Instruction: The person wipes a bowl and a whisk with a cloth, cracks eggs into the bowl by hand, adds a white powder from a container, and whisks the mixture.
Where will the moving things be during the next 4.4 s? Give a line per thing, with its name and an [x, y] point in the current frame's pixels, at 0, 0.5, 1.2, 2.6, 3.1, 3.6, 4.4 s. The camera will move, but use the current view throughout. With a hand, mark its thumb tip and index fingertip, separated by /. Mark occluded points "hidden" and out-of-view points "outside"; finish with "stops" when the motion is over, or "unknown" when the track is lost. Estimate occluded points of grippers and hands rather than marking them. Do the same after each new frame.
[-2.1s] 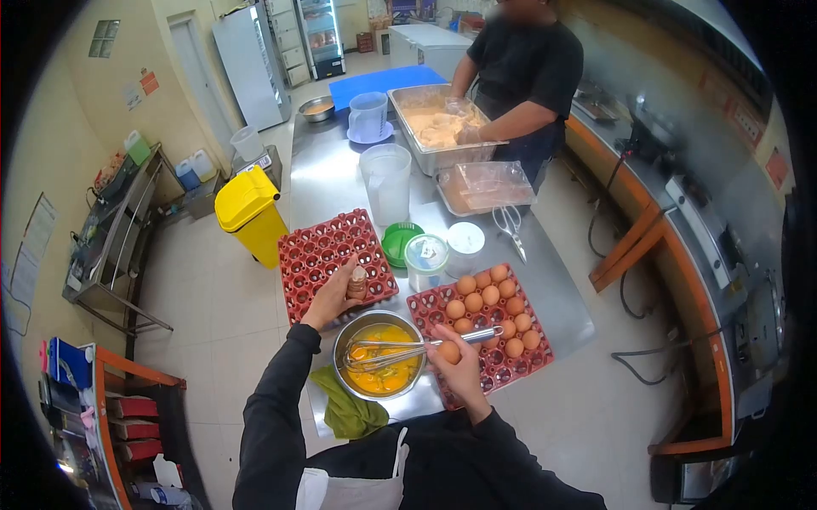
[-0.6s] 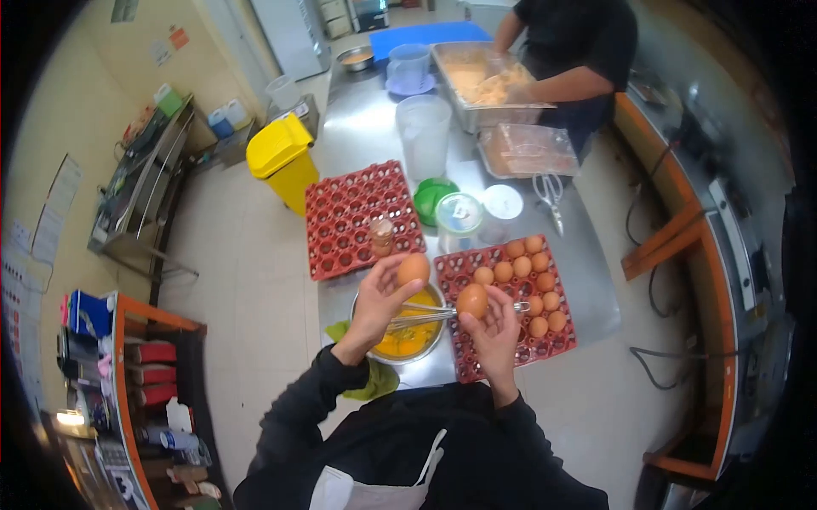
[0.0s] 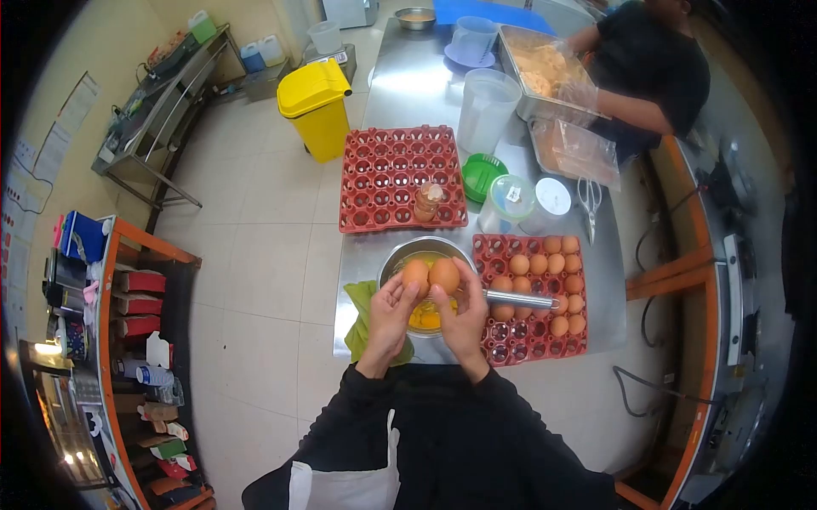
brown egg: [444, 275] [460, 284] [454, 281] [475, 291] [494, 300] [506, 305] [555, 327]
brown egg: [415, 275] [427, 280] [420, 276] [400, 208] [432, 192] [406, 183] [410, 189]
stack of eggshells: [429, 203] [429, 203] [429, 203] [429, 203] [427, 202] [405, 197] [406, 201]
left hand: [415, 283]/[416, 268] [425, 288]/[421, 267] [414, 286]/[425, 260] [404, 219]/[401, 196] [428, 221]/[423, 181] [413, 209]/[408, 179] [433, 194]/[428, 160]
right hand: [440, 288]/[460, 260] [437, 289]/[441, 261] [447, 291]/[435, 269] [455, 292]/[470, 247] [473, 302]/[489, 263] [486, 303]/[499, 269] [544, 321]/[561, 297]

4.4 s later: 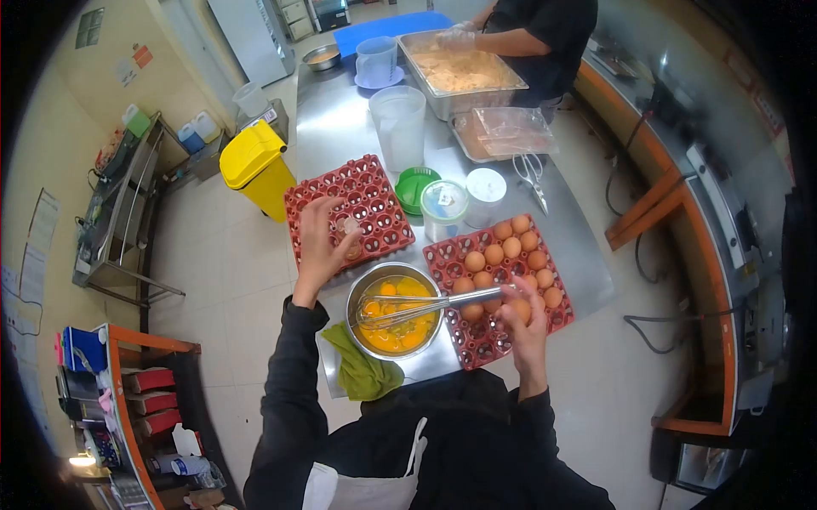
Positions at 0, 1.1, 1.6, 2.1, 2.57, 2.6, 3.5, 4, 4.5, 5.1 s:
brown egg: [517, 311] [427, 280] [395, 295] [411, 309] [412, 310] [413, 310] [432, 305] [414, 315] [414, 297] [417, 288]
brown egg: [475, 261] [375, 297] [366, 305] [383, 312] [383, 309] [383, 309] [372, 295] [389, 307] [350, 224] [347, 218]
left hand: [357, 228]/[341, 199] [378, 306]/[370, 286] [366, 313]/[363, 296] [382, 319]/[373, 303] [382, 321]/[375, 304] [380, 320]/[374, 303] [366, 306]/[373, 295] [382, 298]/[387, 284] [345, 220]/[347, 215] [340, 218]/[352, 202]
right hand: [503, 309]/[515, 280] [415, 298]/[435, 264] [390, 304]/[400, 277] [391, 319]/[390, 295] [395, 317]/[392, 297] [396, 317]/[392, 297] [414, 310]/[410, 289] [403, 312]/[396, 290] [397, 304]/[391, 273] [398, 294]/[394, 266]

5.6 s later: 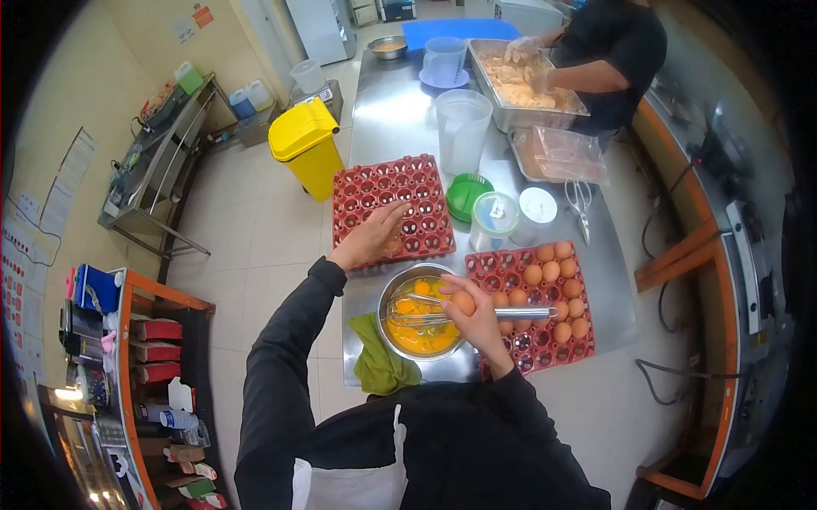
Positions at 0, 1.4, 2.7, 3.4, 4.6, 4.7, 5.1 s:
brown egg: [463, 303] [537, 330] [444, 294] [457, 292] [456, 295] [448, 298] [459, 275]
brown egg: [532, 274] [532, 274] [414, 302] [423, 294] [426, 284] [419, 278] [399, 216]
left hand: [392, 256]/[409, 205] [449, 243]/[462, 215] [407, 302]/[413, 291] [423, 300]/[417, 281] [425, 299]/[419, 268] [421, 296]/[414, 264] [407, 227]/[411, 207]
right hand: [443, 303]/[445, 276] [527, 329]/[537, 301] [434, 308]/[455, 280] [433, 303]/[434, 280] [437, 295]/[436, 277] [430, 295]/[429, 274] [437, 275]/[442, 249]

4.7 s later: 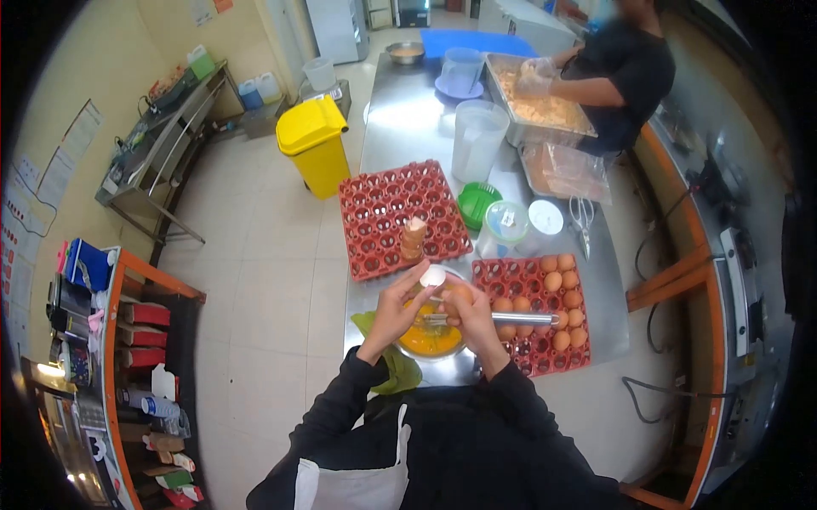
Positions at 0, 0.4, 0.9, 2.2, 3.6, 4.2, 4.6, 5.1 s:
brown egg: [458, 298] [471, 277] [537, 280] [497, 288] stops
brown egg: [433, 277] [415, 215] [415, 223] stops
clear jar of white powder: [539, 228] [539, 228] [539, 228] [539, 228] [543, 227] [367, 384] [311, 406] [300, 409]
white jar lid: [545, 217] [545, 217] [545, 217] [545, 217] [556, 210] [427, 346] [299, 409] [337, 330]
green cloth: [393, 365] [393, 365] [393, 365] [378, 347] [385, 355] [379, 371] [374, 382] [374, 382]
left hand: [435, 294]/[430, 262] [422, 227]/[428, 207] [418, 258]/[428, 220] [394, 371]/[370, 333] [389, 372]/[384, 375] [386, 417]/[334, 384] [291, 392]/[315, 382] [279, 397]/[305, 394]
right hand: [444, 293]/[442, 274] [452, 274]/[458, 250] [525, 286]/[537, 265] [404, 378]/[402, 369] [542, 229]/[558, 194] [397, 379]/[407, 313] [289, 440]/[268, 408] [327, 363]/[312, 328]

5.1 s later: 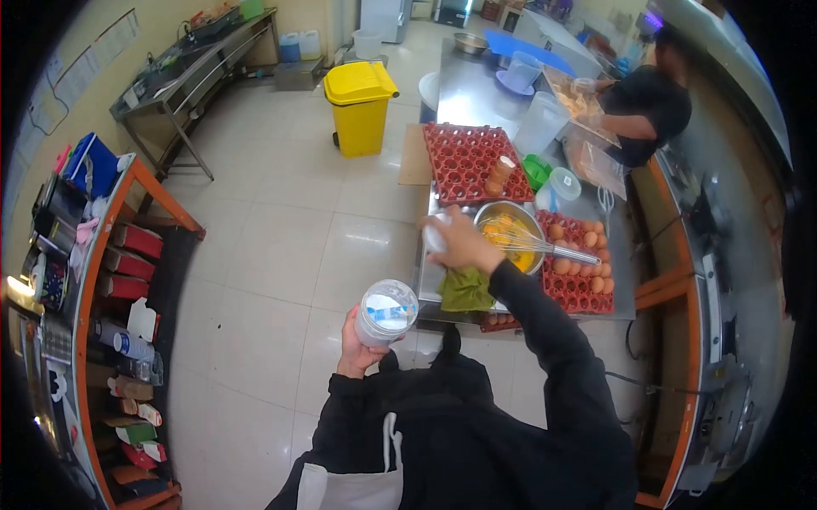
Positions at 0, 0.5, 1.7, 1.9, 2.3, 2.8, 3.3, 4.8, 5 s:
clear jar of white powder: [384, 316] [376, 305] [429, 270] [447, 263] [463, 253] [449, 254] [441, 262] [391, 275] [407, 268]
white jar lid: [435, 236] [450, 234] [450, 234] [450, 234] [450, 234] [450, 234] [450, 234] [432, 224] [423, 254]
light blue measuring spoon: [387, 311] [385, 303] [465, 270] [483, 263] [498, 255] [529, 242] [537, 255] [398, 277] hidden
left hand: [355, 305]/[389, 301] [342, 293]/[372, 286] [390, 253]/[422, 253] [406, 246]/[438, 247] [424, 238]/[453, 239] [410, 245]/[438, 246] [401, 252]/[428, 252] [358, 273]/[387, 264] [373, 262]/[404, 258]
right hand: [432, 262]/[423, 224] [408, 299]/[407, 289] [488, 272]/[488, 267] [504, 269]/[505, 265] [520, 261]/[517, 260] [540, 262]/[543, 255] [538, 281]/[542, 276] [424, 254]/[423, 202] [416, 293]/[404, 235]

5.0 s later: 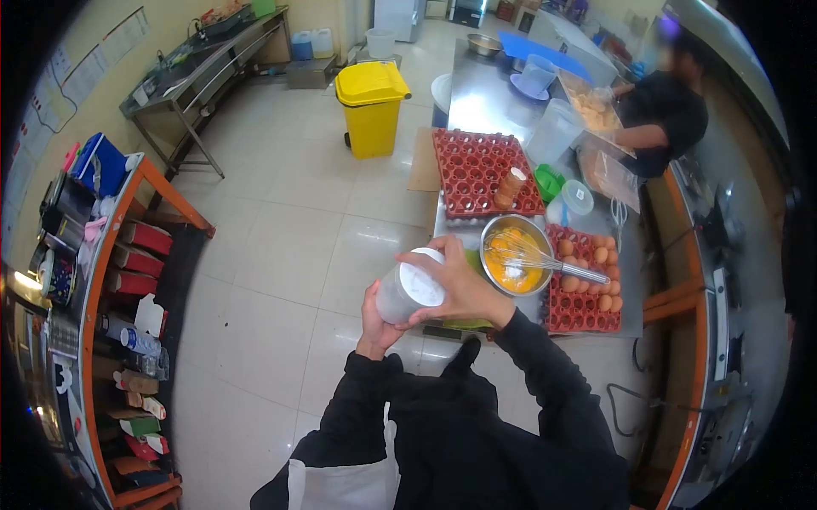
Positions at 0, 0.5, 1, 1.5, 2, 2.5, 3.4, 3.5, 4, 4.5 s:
clear jar of white powder: [407, 288] [522, 282] [632, 197] [621, 204] [610, 210] [601, 216] stops
white jar lid: [423, 277] [561, 268] [631, 197] [625, 201] [619, 205] [613, 208] stops
translucent plastic container: [569, 205] [569, 205] [569, 205] [569, 205] [599, 185] [497, 287] [418, 322] [415, 321] [416, 325] [409, 357]
green-rimmed clear lid: [577, 198] [577, 198] [577, 198] [577, 198] [615, 183] [542, 262] [462, 321] [449, 324] [451, 322] [472, 294]
left hand: [374, 280]/[406, 276] [519, 324]/[486, 296] [581, 268]/[556, 206] [517, 275]/[484, 246] [561, 260]/[552, 232] [476, 317]/[445, 277] [358, 317]/[379, 282] [359, 304]/[390, 285] [373, 302]/[401, 288] [386, 307]/[433, 301]
right hand: [413, 318]/[402, 259] [557, 268]/[557, 233] [622, 202]/[640, 184] [585, 198]/[600, 171] [606, 192]/[619, 159] [543, 278]/[533, 230] [450, 365]/[440, 289] [457, 379]/[412, 337] [459, 366]/[417, 300] [475, 339]/[474, 267]

